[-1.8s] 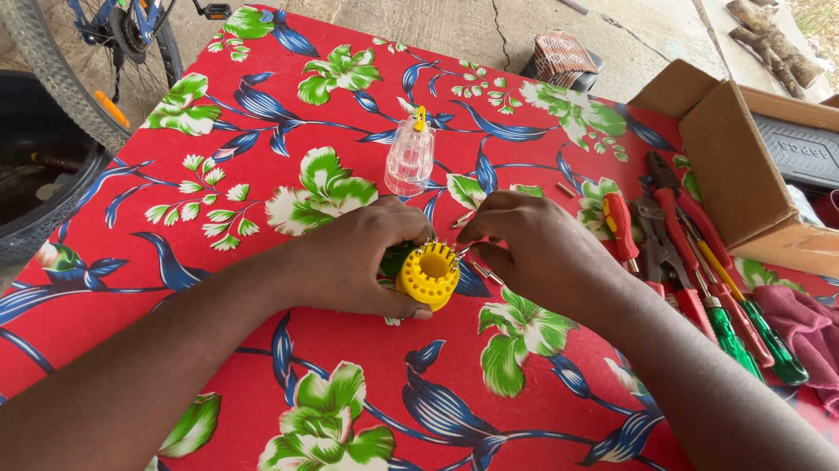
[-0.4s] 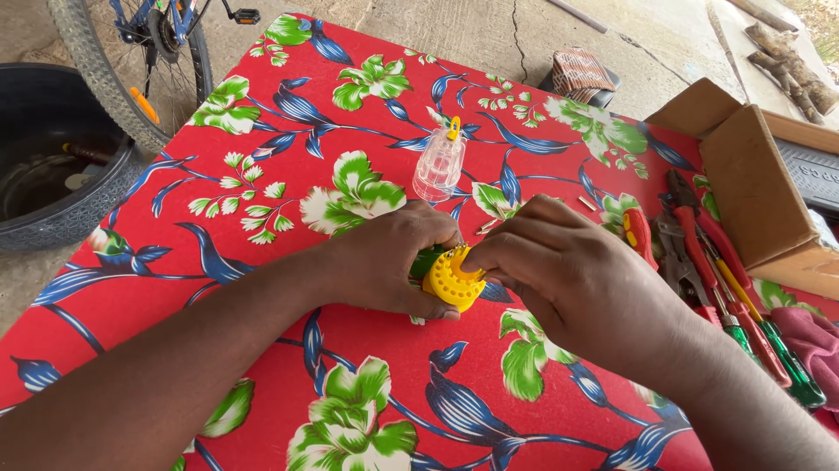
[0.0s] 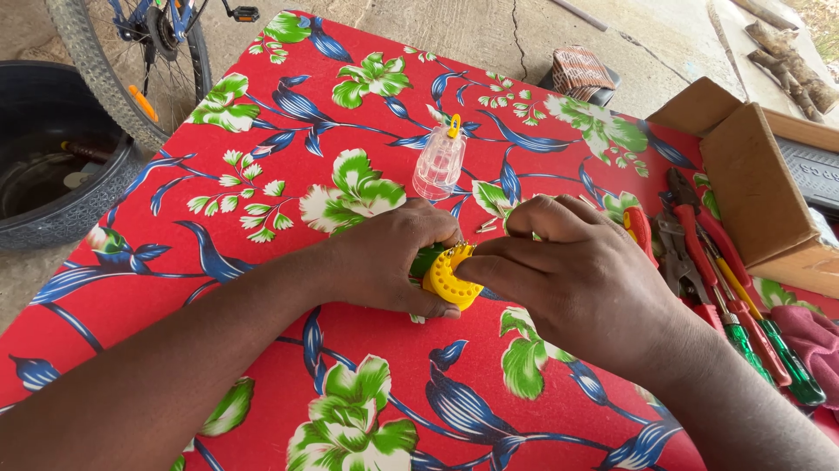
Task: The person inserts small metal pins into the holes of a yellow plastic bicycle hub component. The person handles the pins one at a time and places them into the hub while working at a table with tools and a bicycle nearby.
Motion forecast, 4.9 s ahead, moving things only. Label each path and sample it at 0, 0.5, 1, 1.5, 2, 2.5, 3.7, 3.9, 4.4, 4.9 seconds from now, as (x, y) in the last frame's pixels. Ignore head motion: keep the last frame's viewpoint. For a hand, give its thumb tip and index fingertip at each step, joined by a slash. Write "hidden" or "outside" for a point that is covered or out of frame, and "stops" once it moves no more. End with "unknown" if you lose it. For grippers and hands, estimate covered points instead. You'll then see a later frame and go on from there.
yellow plastic bit holder: (454, 276) (452, 275) (462, 273) (462, 273) (462, 273) (462, 274) (466, 278) (471, 270) (470, 279) (473, 281)
small metal pin: hidden hidden hidden hidden (525, 287) (497, 248) (484, 254) (497, 254) (486, 265) (489, 267)
left hand: (449, 319)/(448, 258) (452, 316)/(449, 253) (455, 317)/(450, 256) (455, 317)/(450, 253) (456, 319)/(452, 253) (454, 316)/(451, 253) (467, 322)/(463, 254) (478, 318)/(444, 258) (476, 318)/(467, 251) (478, 323)/(466, 252)
right hand: (514, 285)/(468, 267) (521, 295)/(461, 268) (538, 251)/(532, 235) (536, 286)/(513, 242) (526, 288)/(527, 267) (520, 250)/(527, 238) (495, 254)/(501, 236) (505, 260)/(519, 249) (496, 278)/(501, 262) (502, 285)/(513, 263)

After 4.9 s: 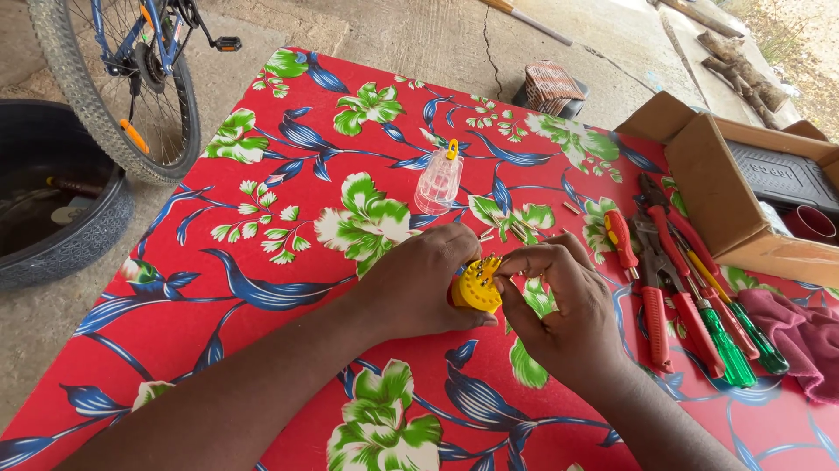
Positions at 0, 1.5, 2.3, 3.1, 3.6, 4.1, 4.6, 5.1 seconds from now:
small metal pin: hidden hidden hidden hidden hidden (538, 250) (523, 260) (510, 271)
right hand: (505, 289)/(514, 268) (556, 283)/(531, 242) (549, 279)/(519, 240) (551, 278)/(515, 238) (538, 273)/(523, 241) (549, 249)/(547, 240) (536, 267)/(526, 246) (527, 280)/(526, 262)

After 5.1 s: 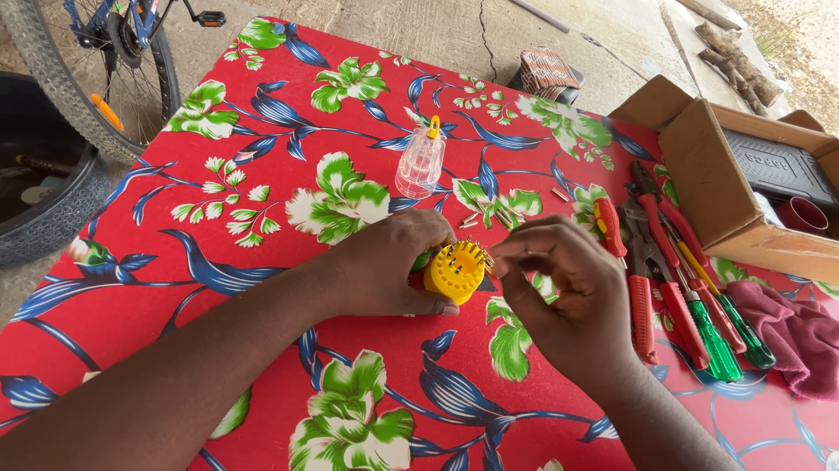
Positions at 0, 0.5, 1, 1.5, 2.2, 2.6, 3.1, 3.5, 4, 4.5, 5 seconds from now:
yellow plastic bit holder: (455, 272) (454, 273) (454, 272) (455, 271) (452, 272) (442, 260) stops
small metal pin: hidden hidden hidden hidden hidden (566, 240) (589, 210) (584, 222) (575, 225) hidden hidden
left hand: (449, 315)/(448, 253) (452, 316)/(449, 251) (453, 315)/(450, 250) (449, 314)/(448, 250) (443, 315)/(446, 259) (438, 302)/(436, 237) (436, 307)/(437, 243) (440, 306)/(442, 246) (438, 306)/(440, 242) (447, 304)/(442, 241) (447, 306)/(446, 241)
right hand: (506, 271)/(505, 252) (480, 270)/(487, 258) (481, 273)/(486, 258) (519, 257)/(520, 226) (565, 239)/(571, 226) (568, 243)/(569, 229) (586, 215)/(582, 200) (574, 218)/(579, 208) (567, 227)/(567, 215) (565, 232)/(554, 215) (557, 243)/(553, 223)

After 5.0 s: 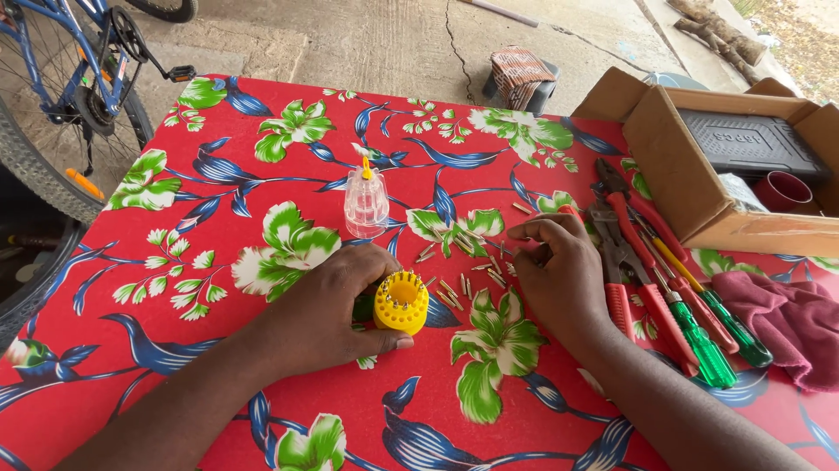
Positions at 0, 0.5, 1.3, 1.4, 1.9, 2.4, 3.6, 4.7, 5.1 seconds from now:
small metal pin: hidden (514, 256) (540, 218) (538, 220) (520, 235) hidden hidden hidden hidden
right hand: (523, 258)/(516, 238) (522, 268)/(513, 241) (559, 223)/(549, 215) (553, 230)/(546, 221) (523, 250)/(524, 227) (490, 272)/(490, 251) (458, 325)/(464, 246) (459, 274)/(472, 234) (457, 269)/(468, 231)

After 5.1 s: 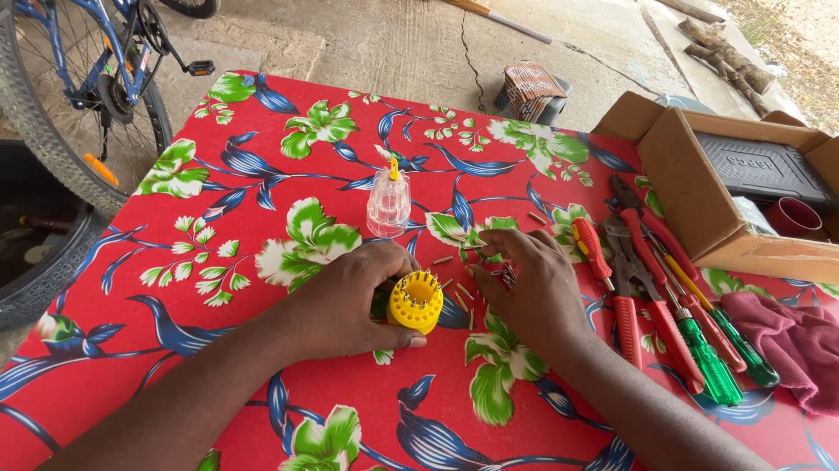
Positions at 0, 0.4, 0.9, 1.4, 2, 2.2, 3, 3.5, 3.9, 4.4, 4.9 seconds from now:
small metal pin: hidden (473, 248) (462, 280) (442, 291) (433, 291) (432, 291) hidden hidden hidden hidden hidden
right hand: (474, 273)/(487, 237) (471, 277)/(475, 239) (460, 287)/(471, 247) (460, 298)/(458, 290) (448, 291)/(449, 280) (445, 290)/(444, 275) (489, 304)/(455, 285) (542, 266)/(544, 249) (559, 262)/(549, 249) (558, 289)/(545, 256) (549, 282)/(544, 252)

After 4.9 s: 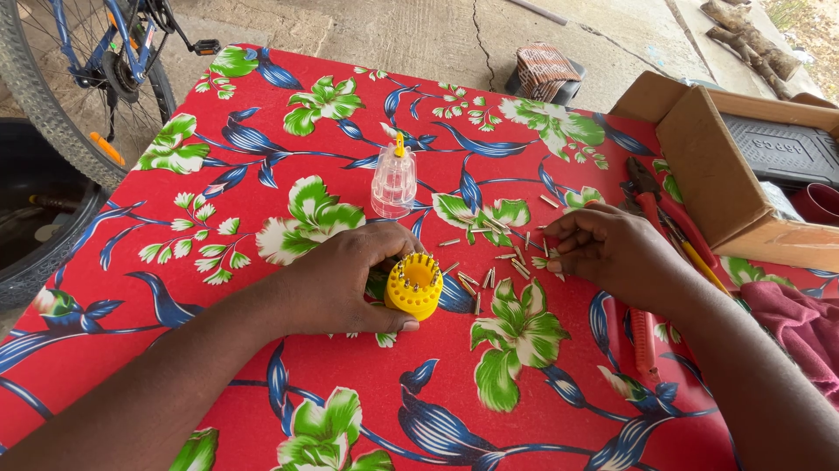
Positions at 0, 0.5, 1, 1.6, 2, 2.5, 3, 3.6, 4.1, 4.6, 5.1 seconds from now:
yellow plastic bit holder: (414, 287) (416, 284) (425, 289) (436, 293) (436, 293) (438, 294) (437, 294) stops
small metal pin: (547, 249) (550, 247) (481, 279) (460, 282) (459, 283) (462, 277) (460, 279) hidden hidden hidden hidden
left hand: (411, 330)/(418, 256) (413, 328)/(418, 252) (434, 333)/(409, 269) (449, 342)/(415, 274) stops
right hand: (556, 268)/(552, 237) (561, 260)/(561, 245) (502, 282)/(501, 273) (475, 290)/(483, 277) (478, 295)/(475, 278) (489, 293)/(479, 268) (480, 302)/(473, 271) (495, 312)/(443, 247) (474, 318)/(445, 248) (491, 330)/(434, 259) (482, 320)/(420, 270)

